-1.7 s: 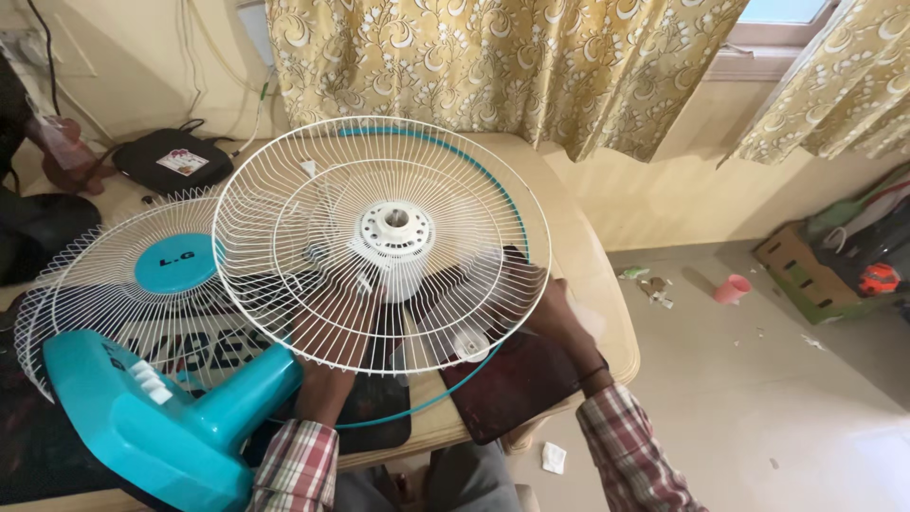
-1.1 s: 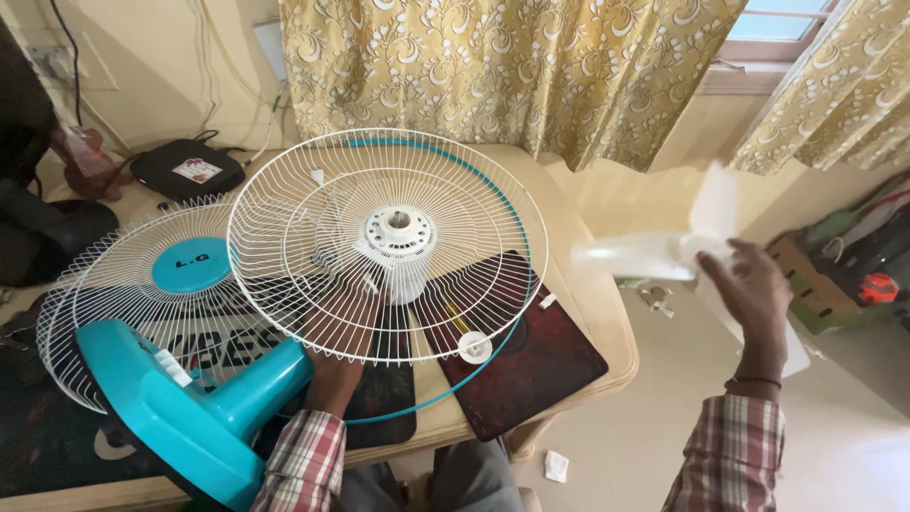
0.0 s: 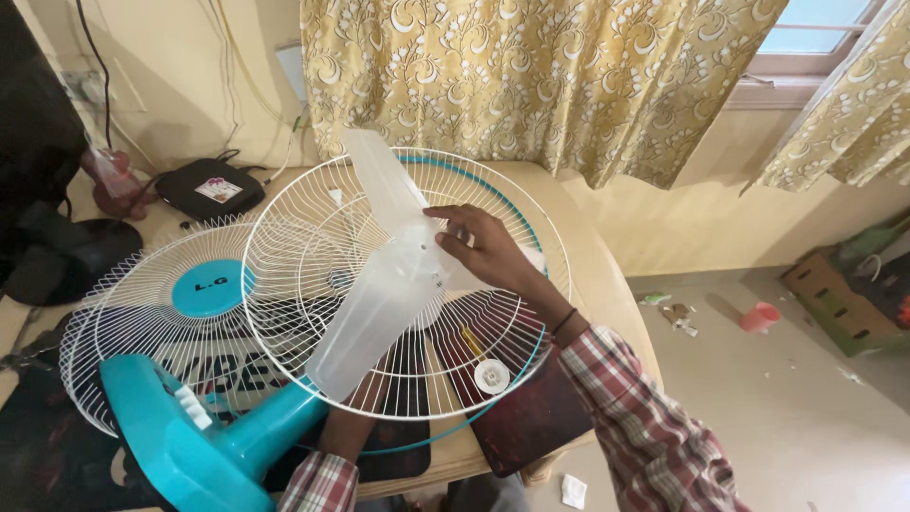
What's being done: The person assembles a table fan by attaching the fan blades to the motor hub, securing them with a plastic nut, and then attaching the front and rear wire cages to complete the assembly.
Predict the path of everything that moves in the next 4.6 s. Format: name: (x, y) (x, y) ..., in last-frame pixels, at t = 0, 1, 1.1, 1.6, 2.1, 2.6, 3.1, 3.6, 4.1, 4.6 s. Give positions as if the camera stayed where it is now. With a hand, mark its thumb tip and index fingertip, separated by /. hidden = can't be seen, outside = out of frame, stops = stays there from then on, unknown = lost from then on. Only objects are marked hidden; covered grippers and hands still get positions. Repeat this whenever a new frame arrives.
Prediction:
translucent three-blade fan propeller: (418, 249) (422, 256) (420, 255) (418, 244) (418, 244) (419, 246) (435, 223) (411, 217) (428, 225) (425, 231)
left hand: (394, 357)/(391, 324) (392, 307)/(363, 325) (406, 264)/(373, 263) (408, 226)/(382, 225) (406, 219)/(401, 233) (398, 216)/(377, 218) (358, 179)/(343, 172) (313, 230)/(289, 199) (314, 244)/(259, 211) (414, 272)/(406, 249)
right hand: (441, 240)/(427, 214) (442, 248)/(433, 215) (446, 248)/(440, 211) (458, 237)/(451, 217) (466, 240)/(449, 220) (468, 236)/(448, 227) (477, 228)/(462, 220) (455, 223)/(434, 212) (454, 222)/(431, 216) (465, 233)/(442, 224)

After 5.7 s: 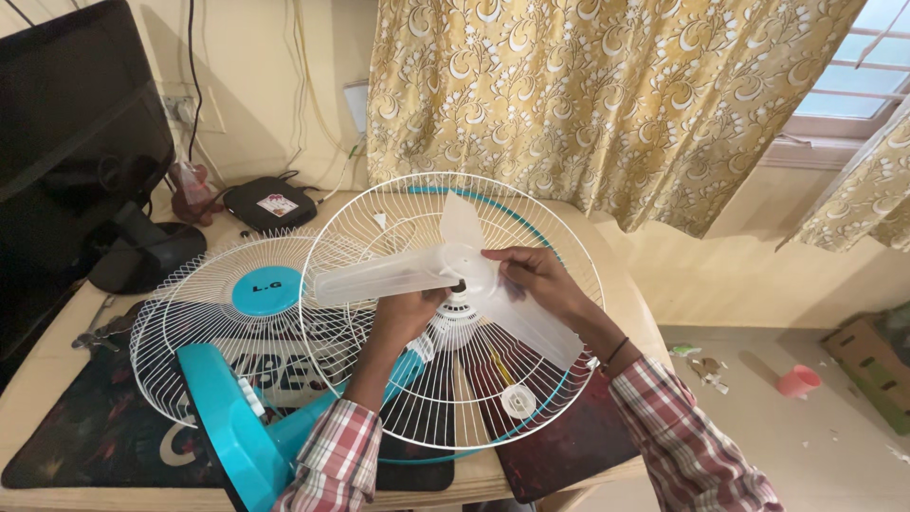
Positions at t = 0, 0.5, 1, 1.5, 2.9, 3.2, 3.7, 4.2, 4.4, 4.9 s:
left hand: (449, 290)/(446, 275) (446, 303)/(441, 282) (437, 301)/(442, 282) (426, 264)/(447, 268) (435, 272)/(402, 252) (432, 267)/(399, 237) (452, 260)/(452, 257) (437, 262)/(440, 261) stops
right hand: (504, 269)/(484, 258) (502, 282)/(486, 261) (493, 291)/(487, 268) (485, 292)/(485, 271) (472, 275)/(456, 261) (472, 272)/(458, 259) (477, 276)/(463, 260) (520, 268)/(517, 257) (522, 281)/(520, 274) (496, 320)/(499, 322)

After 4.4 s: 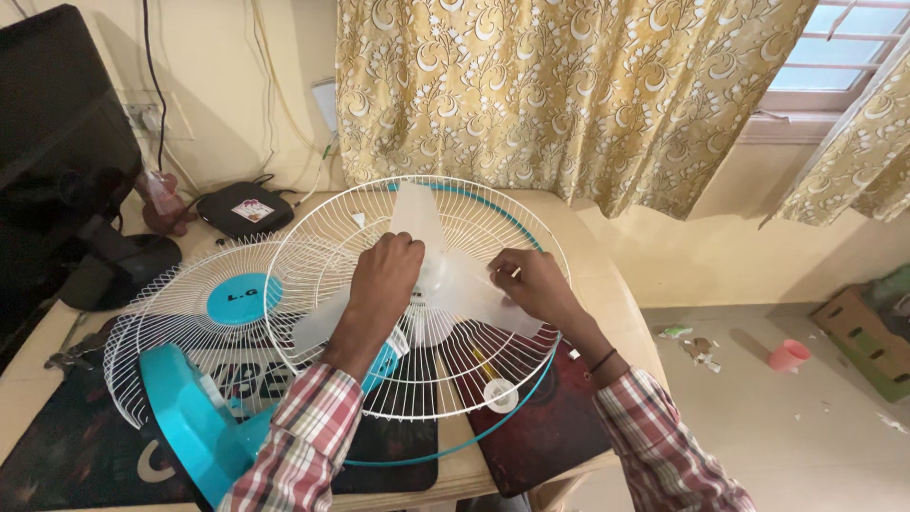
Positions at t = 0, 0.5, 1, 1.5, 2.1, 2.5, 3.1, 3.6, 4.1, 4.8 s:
left hand: (405, 263)/(409, 262) (408, 263)/(412, 260) (413, 262)/(413, 260) (416, 261)/(414, 259) (416, 262)/(414, 260) (417, 262)/(414, 261) (417, 261)/(417, 259) (418, 259)/(419, 256) stops
right hand: (494, 277)/(492, 269) (468, 317)/(471, 319) (469, 253)/(467, 248) (452, 249)/(439, 231) (455, 282)/(461, 265) (444, 296)/(450, 283) (441, 258)/(427, 235) (443, 266)/(434, 241) (442, 270)/(440, 241) (453, 261)/(446, 232)

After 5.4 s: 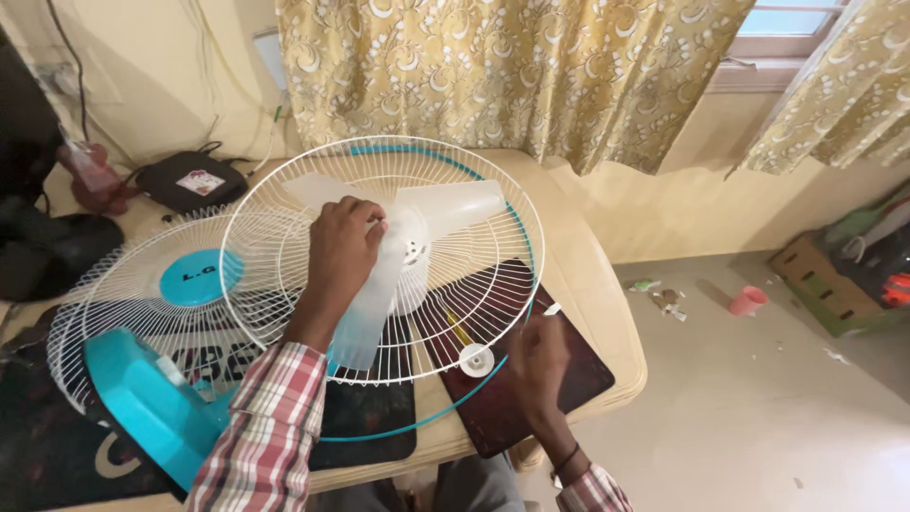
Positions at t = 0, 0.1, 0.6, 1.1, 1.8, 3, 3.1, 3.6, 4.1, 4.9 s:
round white plastic nut: (476, 360) (476, 360) (483, 349) (573, 282) (439, 216) (399, 215) (392, 224) (390, 221) (395, 211) (393, 205)
left hand: (385, 226)/(380, 219) (384, 226)/(380, 218) (393, 239)/(381, 219) (398, 239)/(381, 220) (399, 241)/(380, 216) (400, 246)/(378, 220) stops
right hand: (509, 325)/(522, 324) (494, 343)/(507, 332) (493, 340)/(499, 335) (582, 275)/(590, 278) (457, 213)/(460, 212) (415, 219)/(422, 204) (408, 227)/(414, 208) (408, 229)/(402, 188) (410, 226)/(413, 170) (403, 224)/(398, 188)

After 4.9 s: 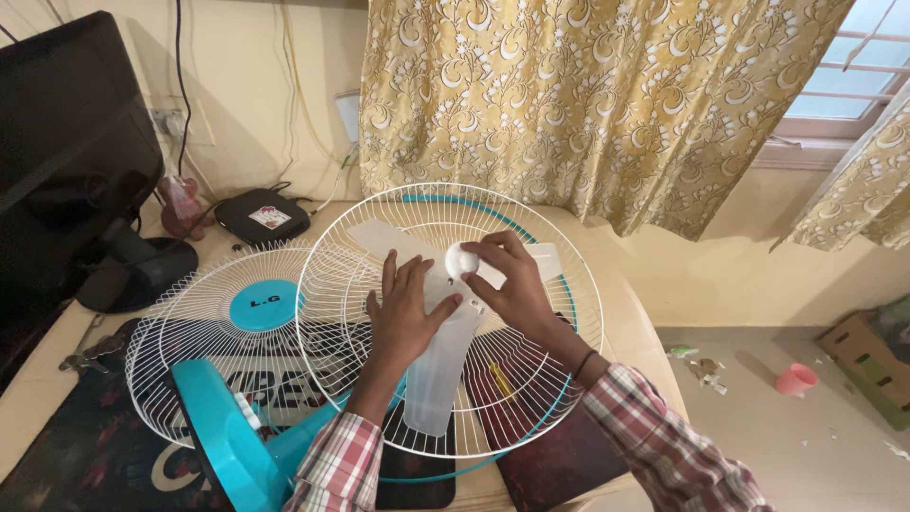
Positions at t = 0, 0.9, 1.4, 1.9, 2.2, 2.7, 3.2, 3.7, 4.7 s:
round white plastic nut: (462, 260) (468, 266) (450, 283) (449, 280) (448, 279) (453, 283) stops
left hand: (461, 300)/(429, 264) (464, 308)/(430, 268) (463, 309)/(429, 267) (463, 309)/(429, 267) (461, 308)/(432, 264) (462, 308)/(441, 271) (459, 325)/(414, 249) (452, 333)/(385, 250) (454, 326)/(397, 259)
right hand: (466, 278)/(465, 245) (475, 268)/(461, 256) (466, 290)/(444, 271) (452, 292)/(452, 270) (436, 291)/(468, 274) (473, 284)/(452, 259) (460, 297)/(451, 278) (436, 292)/(469, 279) (455, 301)/(444, 281)

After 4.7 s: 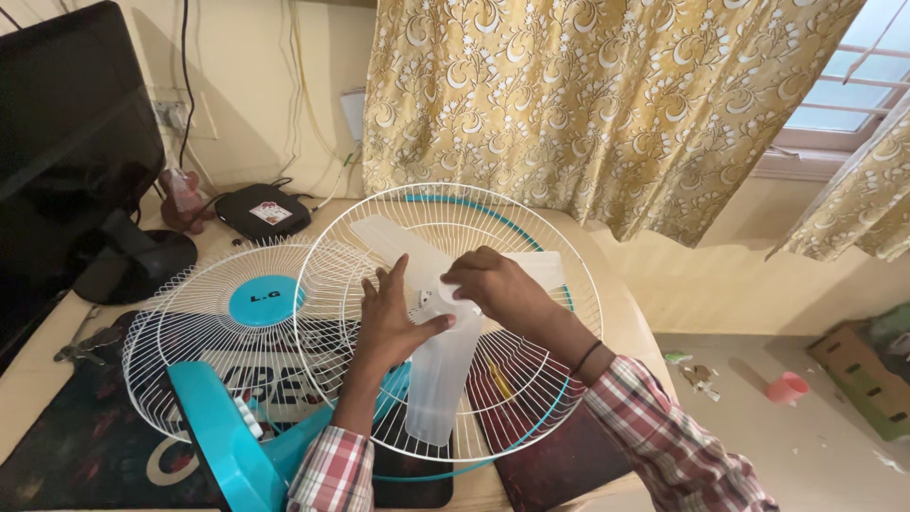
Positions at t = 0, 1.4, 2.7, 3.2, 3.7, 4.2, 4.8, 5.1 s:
left hand: (454, 325)/(399, 257) (455, 325)/(398, 264) (447, 310)/(403, 252) (453, 304)/(442, 281) (442, 296)/(440, 273) (437, 304)/(412, 258) (383, 308)/(349, 272) (337, 318)/(299, 286)
right hand: (457, 300)/(446, 280) (463, 297)/(442, 290) (456, 296)/(449, 263) (461, 299)/(452, 270) (465, 295)/(460, 272) (456, 297)/(464, 261) (456, 297)/(444, 280) (447, 302)/(449, 280)

